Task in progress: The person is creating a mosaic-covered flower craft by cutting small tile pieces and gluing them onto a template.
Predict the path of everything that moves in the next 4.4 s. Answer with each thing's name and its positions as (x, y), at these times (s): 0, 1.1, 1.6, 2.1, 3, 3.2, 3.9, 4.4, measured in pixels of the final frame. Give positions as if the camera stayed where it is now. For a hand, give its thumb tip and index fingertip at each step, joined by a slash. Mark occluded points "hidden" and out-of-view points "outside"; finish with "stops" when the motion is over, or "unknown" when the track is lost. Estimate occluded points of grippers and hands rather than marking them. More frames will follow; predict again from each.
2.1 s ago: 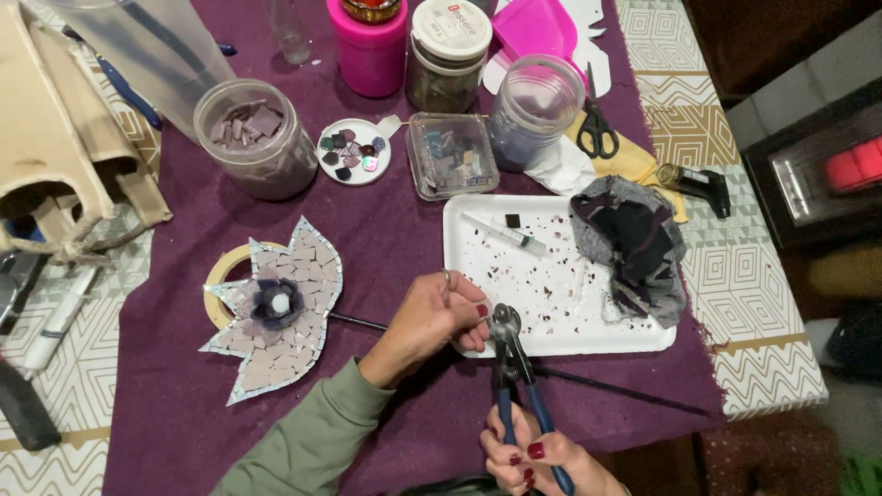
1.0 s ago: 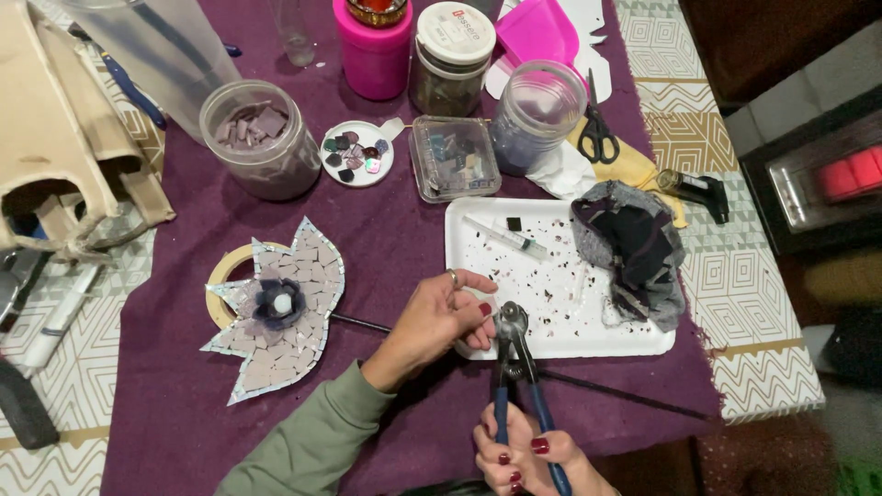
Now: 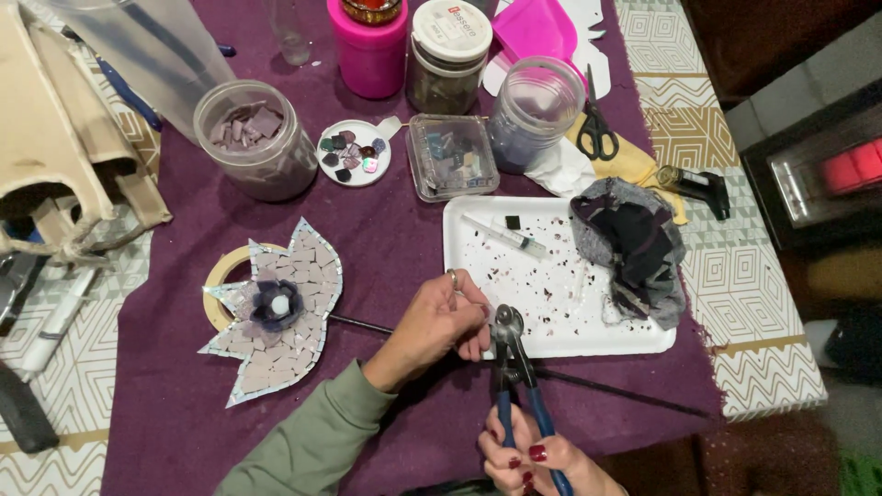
right hand: (558, 446)/(495, 436) (533, 448)/(499, 440) (536, 444)/(513, 441) (550, 454)/(503, 442) (527, 458)/(498, 443) (531, 454)/(493, 440) (524, 444)/(503, 440) (533, 448)/(499, 438)

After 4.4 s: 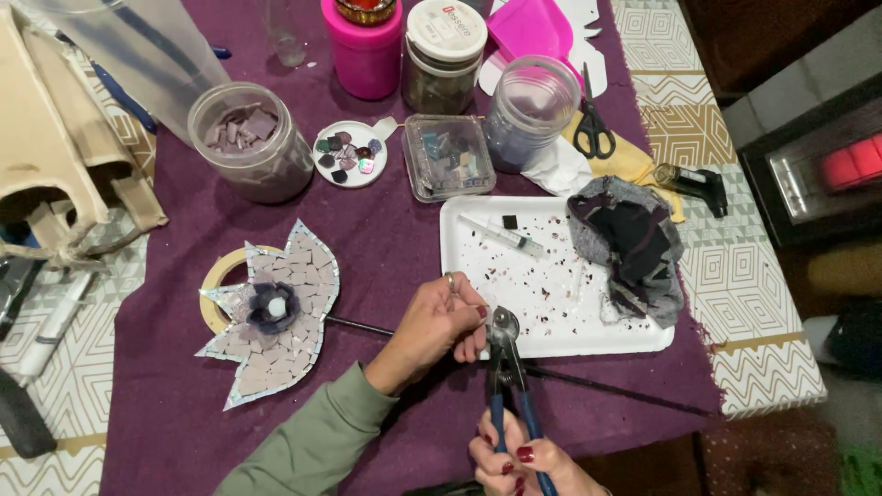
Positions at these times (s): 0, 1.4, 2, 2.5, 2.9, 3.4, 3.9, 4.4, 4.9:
blue-handled tile nippers: (507, 376) (538, 378) (518, 377) stops
right hand: (530, 451)/(497, 441) (566, 462)/(519, 437) (550, 461)/(496, 440) (543, 460)/(498, 440) (544, 457)/(500, 440) (546, 463)/(500, 443) (539, 458)/(497, 441) (535, 458)/(495, 441) (534, 449)/(506, 441)

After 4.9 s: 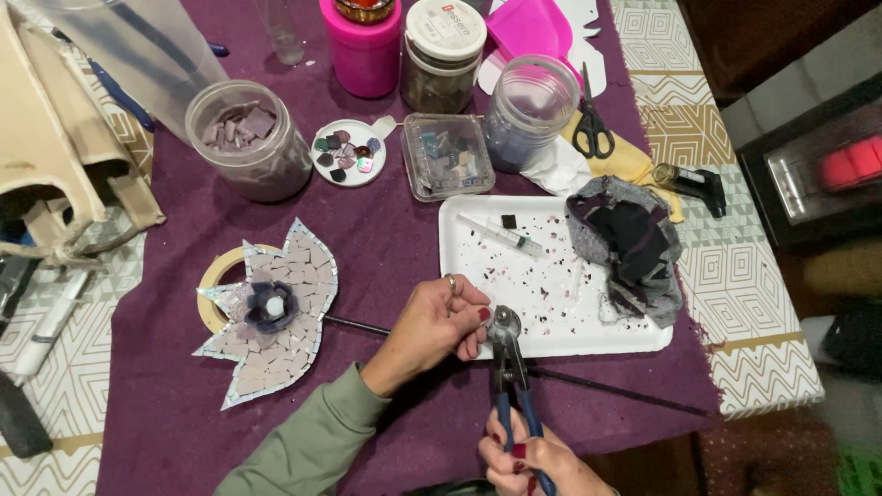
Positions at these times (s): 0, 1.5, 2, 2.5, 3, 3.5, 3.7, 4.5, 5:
blue-handled tile nippers: (510, 376) (531, 374) (515, 383) (510, 381) (509, 381) (512, 384) (514, 382) (525, 372) (535, 374)
right hand: (531, 449)/(504, 441) (556, 458)/(510, 432) (541, 471)/(492, 441) (526, 469)/(501, 448) (536, 471)/(490, 447) (523, 461)/(509, 447) (538, 461)/(502, 447) (553, 456)/(508, 436) (559, 456)/(513, 432)

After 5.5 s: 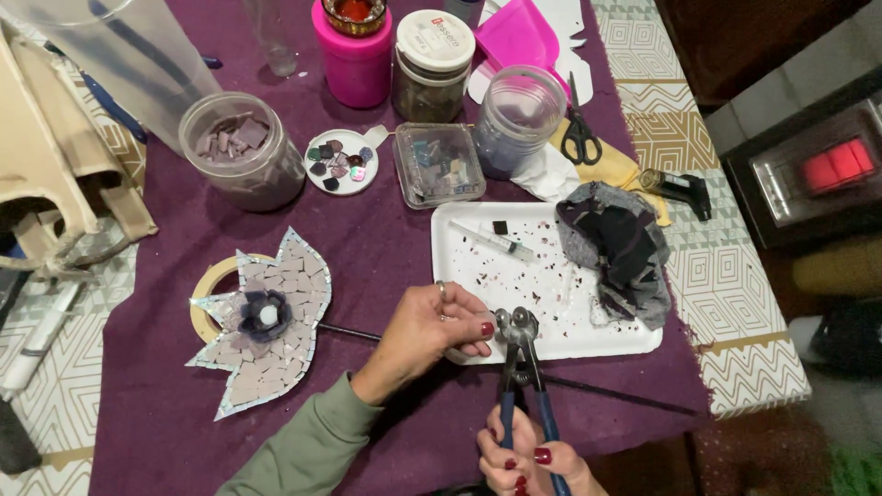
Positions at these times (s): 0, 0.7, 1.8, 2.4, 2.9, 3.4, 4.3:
blue-handled tile nippers: (522, 378) (505, 382) (502, 383) (501, 383) (503, 387) (497, 383) (514, 382)
right hand: (546, 457)/(501, 434) (535, 469)/(491, 447) (533, 468)/(490, 449) (520, 463)/(488, 448) (530, 468)/(484, 449) (520, 466)/(486, 448) (541, 465)/(494, 444)

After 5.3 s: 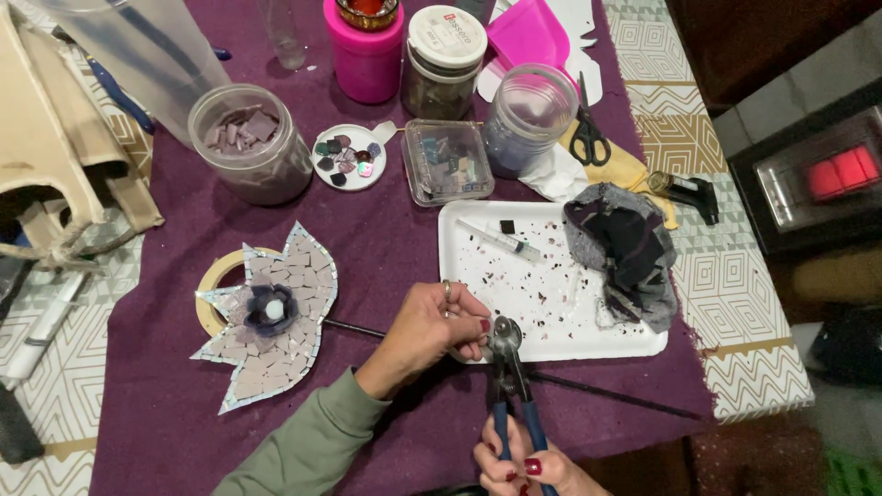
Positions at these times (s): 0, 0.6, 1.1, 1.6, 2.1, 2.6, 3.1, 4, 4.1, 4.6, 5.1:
blue-handled tile nippers: (511, 386) (516, 382) (543, 381) (524, 380) (517, 384) (516, 386) (522, 383) (513, 389) stops
right hand: (535, 470)/(502, 451) (535, 457)/(500, 445) (537, 469)/(513, 437) (539, 459)/(497, 435) (531, 468)/(494, 440) (522, 460)/(510, 449) (541, 460)/(494, 435) (530, 476)/(500, 450) (530, 475)/(504, 450) stops

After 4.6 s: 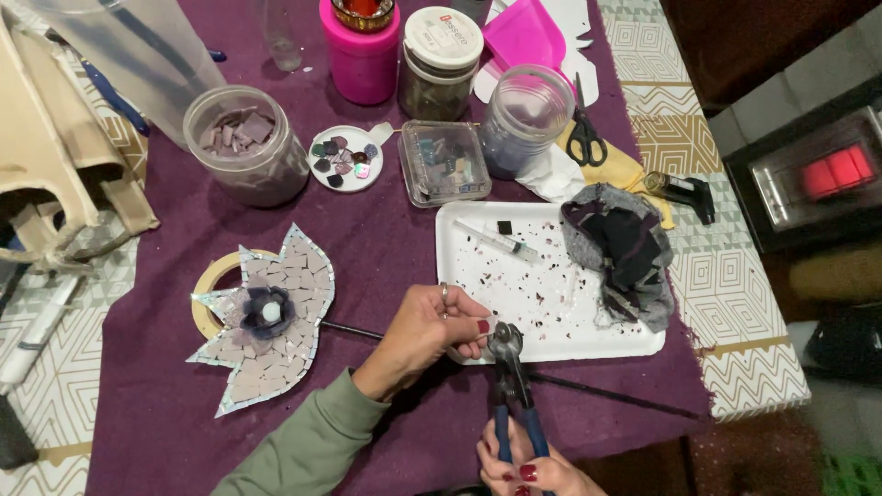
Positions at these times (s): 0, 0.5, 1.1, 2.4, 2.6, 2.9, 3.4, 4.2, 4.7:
right hand: (530, 476)/(499, 452) (521, 467)/(506, 453) (534, 471)/(505, 454) (526, 463)/(517, 457) (541, 475)/(503, 455) stops

